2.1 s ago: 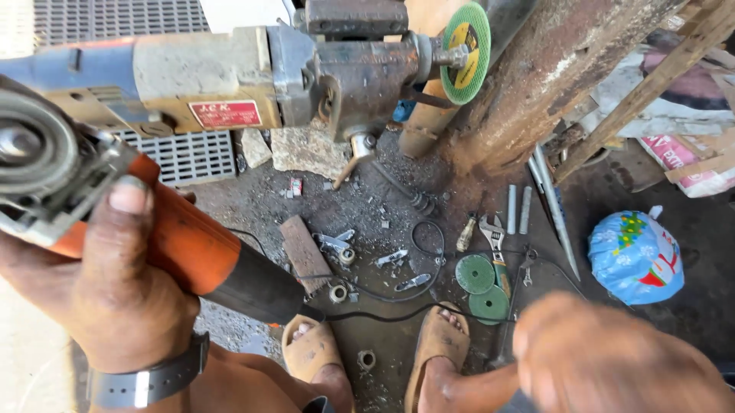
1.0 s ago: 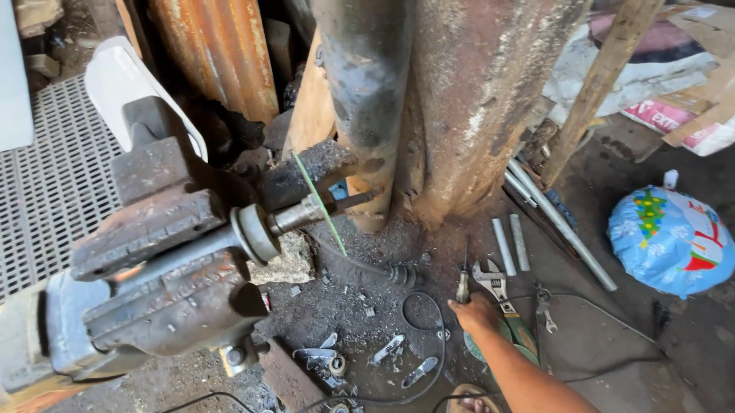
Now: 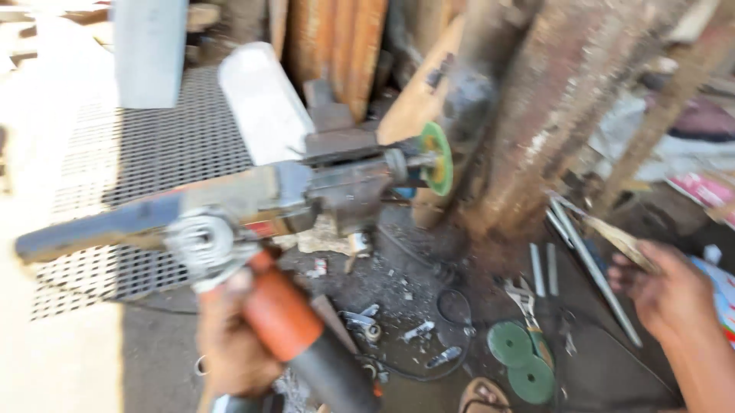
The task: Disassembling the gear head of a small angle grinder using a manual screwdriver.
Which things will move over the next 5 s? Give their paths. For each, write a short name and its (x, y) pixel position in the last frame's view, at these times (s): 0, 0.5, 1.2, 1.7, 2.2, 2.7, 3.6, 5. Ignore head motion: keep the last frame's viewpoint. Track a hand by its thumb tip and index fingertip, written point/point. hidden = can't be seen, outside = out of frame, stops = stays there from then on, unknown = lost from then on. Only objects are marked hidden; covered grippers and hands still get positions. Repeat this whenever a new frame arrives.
orange and black angle grinder: (273, 307) (313, 341) (316, 341) (311, 342) (320, 343) (321, 344) (316, 341) (319, 349)
screwdriver with worn cream handle: (609, 233) (502, 317) (453, 319) (459, 299) (452, 261) (459, 253) stops
left hand: (242, 282)/(252, 257) (317, 307)/(279, 244) (323, 300)/(284, 241) (335, 299)/(285, 244) (328, 292)/(292, 244) (331, 288)/(290, 244) (322, 287)/(284, 239) (327, 290)/(287, 248)
right hand: (638, 252)/(631, 244) (527, 372)/(518, 330) (475, 360)/(465, 319) (482, 335)/(469, 308) (473, 274)/(468, 272) (477, 258)/(471, 260) (477, 254)/(463, 253) (466, 256)/(463, 259)

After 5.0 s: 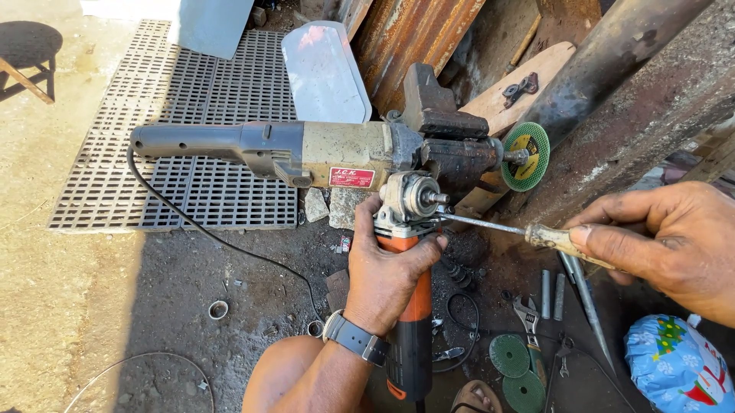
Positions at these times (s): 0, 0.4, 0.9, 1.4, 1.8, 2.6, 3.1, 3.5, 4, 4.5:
screwdriver with worn cream handle: (542, 235) (543, 229) (529, 213) (521, 211) (521, 209) (517, 207) (511, 207) (528, 212) (528, 218) (527, 220)
left hand: (441, 238)/(397, 197) (441, 242)/(401, 196) (431, 233)/(392, 193) (428, 233)/(388, 194) (425, 230)/(385, 191) (430, 234)/(387, 192) (426, 229)/(387, 191) (423, 228)/(388, 193) (427, 230)/(388, 193) (430, 231)/(387, 191)
right hand: (576, 235)/(565, 239) (570, 238)/(563, 224) (553, 229)/(572, 189) (536, 230)/(574, 208) (532, 232)/(564, 203) (562, 219)/(541, 189) (554, 218)/(548, 206) (543, 228)/(543, 196) (539, 233)/(541, 206) (538, 230)/(538, 214)

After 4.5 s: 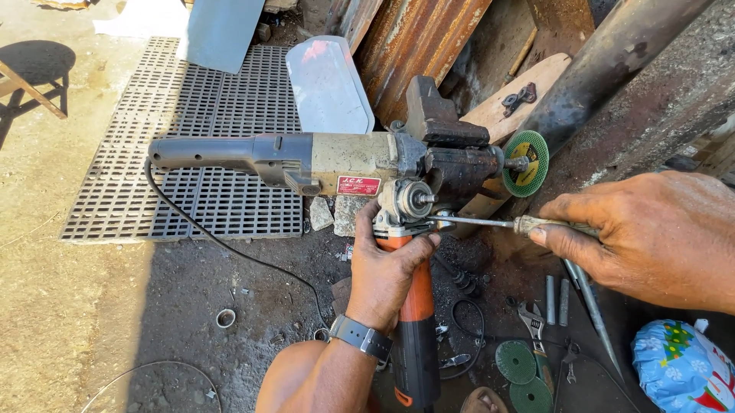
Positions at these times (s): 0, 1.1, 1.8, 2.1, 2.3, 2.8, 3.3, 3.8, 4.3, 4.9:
screwdriver with worn cream handle: (527, 225) (524, 230) (528, 218) (520, 218) (525, 217) (518, 212) (515, 212) (508, 212) (532, 214) (527, 217)
right hand: (538, 234)/(538, 219) (534, 232)/(562, 254) (531, 233)/(586, 226) (556, 229)/(561, 221) (527, 237)/(565, 224) (525, 229)/(552, 211) (536, 216)/(563, 216) (545, 218)/(546, 218) (543, 230)/(577, 216) (536, 233)/(567, 220)

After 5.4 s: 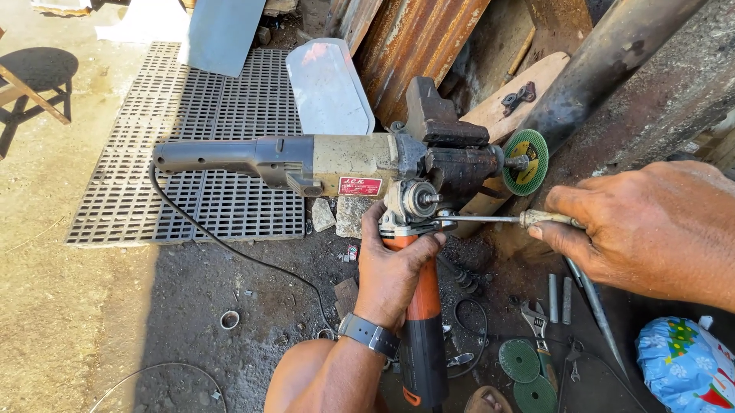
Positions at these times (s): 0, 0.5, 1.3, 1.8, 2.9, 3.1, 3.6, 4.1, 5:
orange and black angle grinder: (424, 294) (423, 294) (424, 296) (422, 292) (424, 292) (425, 292) (431, 291) (434, 291) (441, 288)
screwdriver with worn cream handle: (533, 219) (533, 218) (530, 214) (520, 215) (518, 207) (516, 206) (526, 206) (546, 208) (592, 277)
left hand: (438, 236)/(395, 202) (439, 237)/(395, 203) (444, 241)/(397, 203) (436, 236)/(391, 201) (437, 234)/(395, 199) (437, 234)/(395, 198) (445, 234)/(400, 199) (447, 234)/(407, 202) (452, 251)/(426, 222)
right hand: (538, 231)/(573, 222) (536, 229)/(568, 219) (546, 227)/(561, 217) (541, 224)/(565, 216) (529, 214)/(558, 206) (573, 207)/(539, 202) (562, 211)/(566, 208) (557, 231)/(578, 201) (678, 312)/(680, 283)

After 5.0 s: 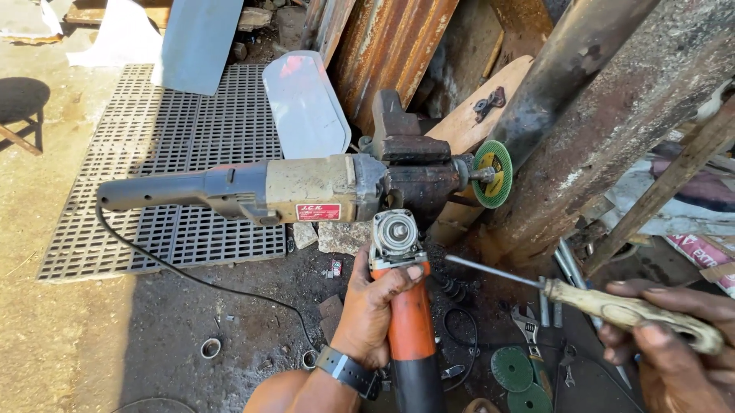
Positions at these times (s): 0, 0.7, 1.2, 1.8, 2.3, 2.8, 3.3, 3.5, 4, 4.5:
orange and black angle grinder: (409, 314) (419, 323) (420, 327) (416, 327) (416, 325) stops
screwdriver with worn cream handle: (565, 293) (558, 296) (554, 298) (534, 275) (527, 260) (519, 254) (543, 251) (540, 254) (543, 251) (537, 258)
left hand: (416, 275)/(393, 243) (437, 281)/(408, 249) (444, 287)/(412, 244) (434, 280)/(402, 240) (432, 277)/(401, 240) stops
right hand: (652, 328)/(654, 296) (632, 326)/(642, 289) (623, 339)/(638, 300) (590, 311)/(592, 257) (585, 292)/(585, 235) (568, 283)/(558, 232) (603, 270)/(603, 236) (597, 271)/(599, 237) (593, 249)/(604, 218) (577, 271)/(578, 236)

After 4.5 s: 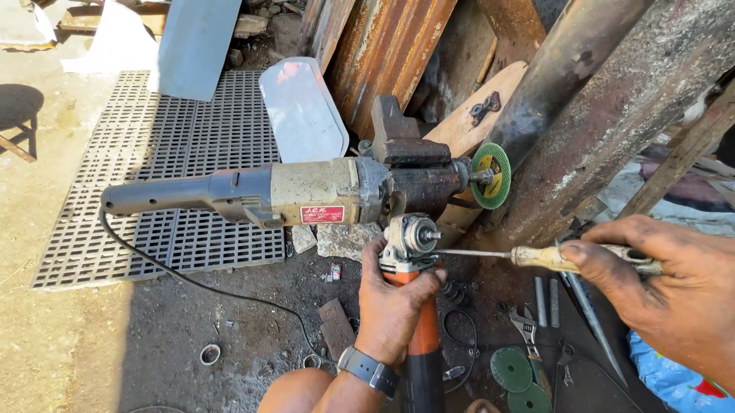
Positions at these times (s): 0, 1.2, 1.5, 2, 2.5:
orange and black angle grinder: (424, 321) (424, 321) (425, 322) (428, 325) (448, 333)
screwdriver with worn cream handle: (537, 256) (528, 254) (522, 258) (606, 221) hidden
left hand: (440, 273)/(401, 239) (437, 269)/(401, 237) (438, 269)/(396, 235) (441, 275)/(402, 241) (470, 286)/(426, 244)
right hand: (577, 268)/(577, 234) (570, 282)/(550, 237) (558, 289)/(542, 238) (626, 224)/(655, 174) (461, 262)/(462, 256)

